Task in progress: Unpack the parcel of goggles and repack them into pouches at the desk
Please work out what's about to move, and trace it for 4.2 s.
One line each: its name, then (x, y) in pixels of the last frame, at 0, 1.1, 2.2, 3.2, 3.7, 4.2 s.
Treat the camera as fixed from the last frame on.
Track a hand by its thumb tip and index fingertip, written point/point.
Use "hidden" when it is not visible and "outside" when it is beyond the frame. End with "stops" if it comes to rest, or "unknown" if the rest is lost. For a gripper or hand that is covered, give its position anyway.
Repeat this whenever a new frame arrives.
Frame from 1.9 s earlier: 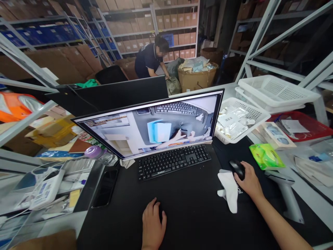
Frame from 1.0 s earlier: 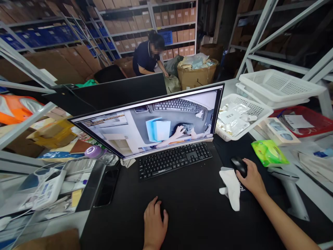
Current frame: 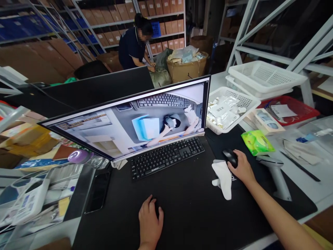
right hand: (229, 161)/(233, 151) (230, 160)/(233, 150) (228, 160)/(231, 150) (233, 158)/(234, 147) (233, 158)/(234, 147) (235, 159)/(240, 149)

